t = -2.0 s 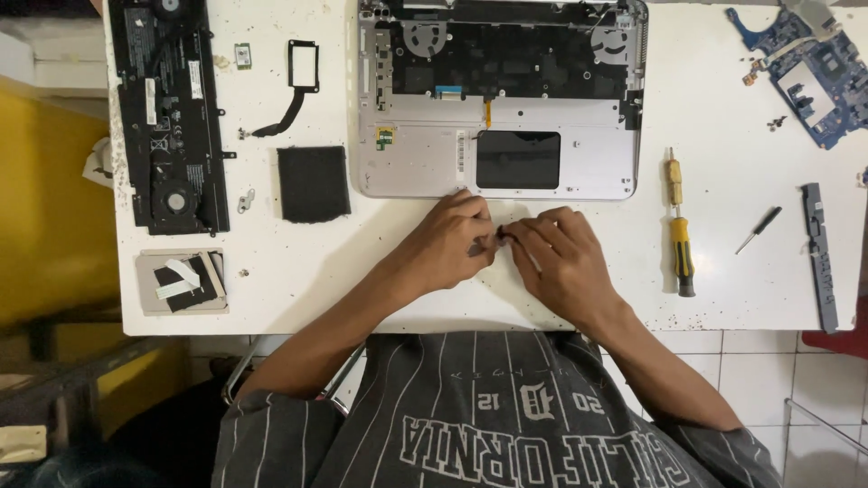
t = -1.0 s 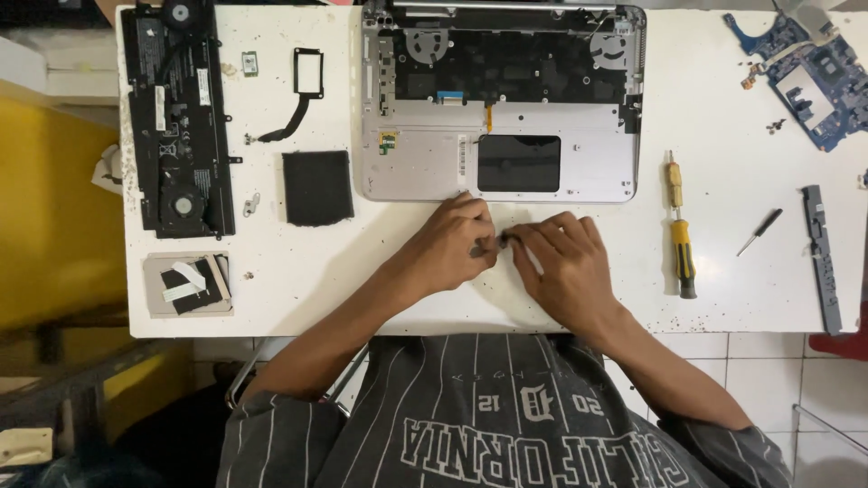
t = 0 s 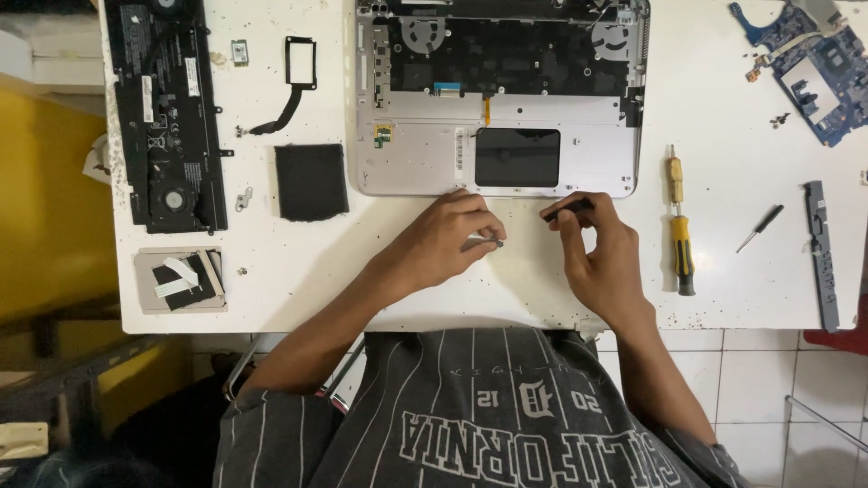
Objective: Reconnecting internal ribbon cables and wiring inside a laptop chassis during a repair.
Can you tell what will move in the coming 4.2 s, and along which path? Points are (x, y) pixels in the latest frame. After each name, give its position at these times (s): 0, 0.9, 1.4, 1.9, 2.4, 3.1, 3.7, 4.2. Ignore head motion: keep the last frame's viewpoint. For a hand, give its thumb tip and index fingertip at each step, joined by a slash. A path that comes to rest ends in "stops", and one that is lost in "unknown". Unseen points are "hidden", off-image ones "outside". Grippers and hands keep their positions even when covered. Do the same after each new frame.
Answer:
small black stick-shaped piece: (568, 209) (517, 236) (513, 237) (549, 227) (540, 241) (514, 253) (512, 255) hidden
left hand: (492, 244)/(499, 234) (489, 240)/(488, 232) (484, 241)/(486, 240) (491, 258)/(503, 247) (495, 254)/(503, 245) (494, 251)/(491, 255) stops
right hand: (568, 215)/(561, 207) (518, 232)/(510, 231) (510, 238)/(503, 234) (547, 229)/(541, 223) (532, 240)/(530, 239) (506, 255)/(507, 253) (519, 261)/(515, 259) (516, 268)/(505, 260)

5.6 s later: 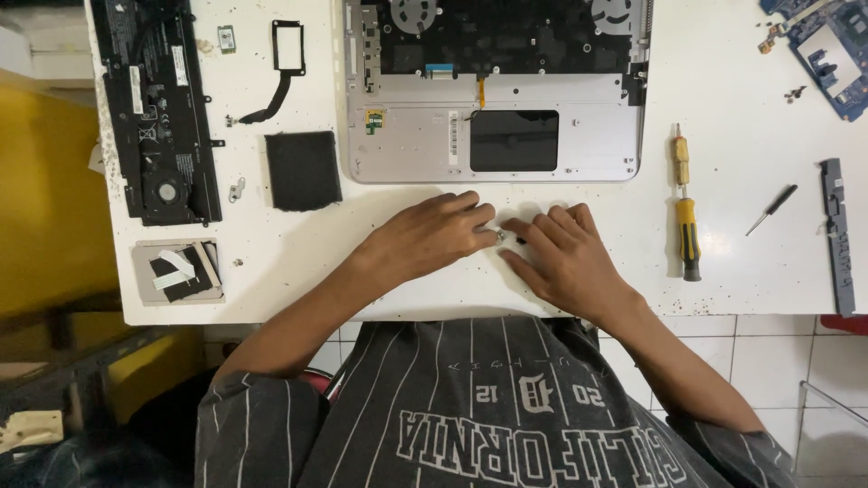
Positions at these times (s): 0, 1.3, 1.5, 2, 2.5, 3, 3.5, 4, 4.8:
small black stick-shaped piece: (521, 240) (539, 226) (527, 229) (521, 232) (532, 232) (526, 247) (523, 245) stops
left hand: (460, 231)/(478, 239) (493, 236)/(491, 222) (492, 236)/(485, 224) (486, 234)/(488, 222) (487, 235)/(493, 227) (496, 244)/(501, 224) (492, 247)/(493, 239) (492, 251)/(492, 237) (488, 246)/(487, 232)
right hand: (507, 247)/(506, 227) (531, 222)/(510, 215) (511, 232)/(504, 223) (506, 236)/(502, 225) (514, 235)/(513, 225) (504, 248)/(503, 242) (508, 246)/(507, 237) (500, 245)/(494, 239) (504, 245)/(503, 236)

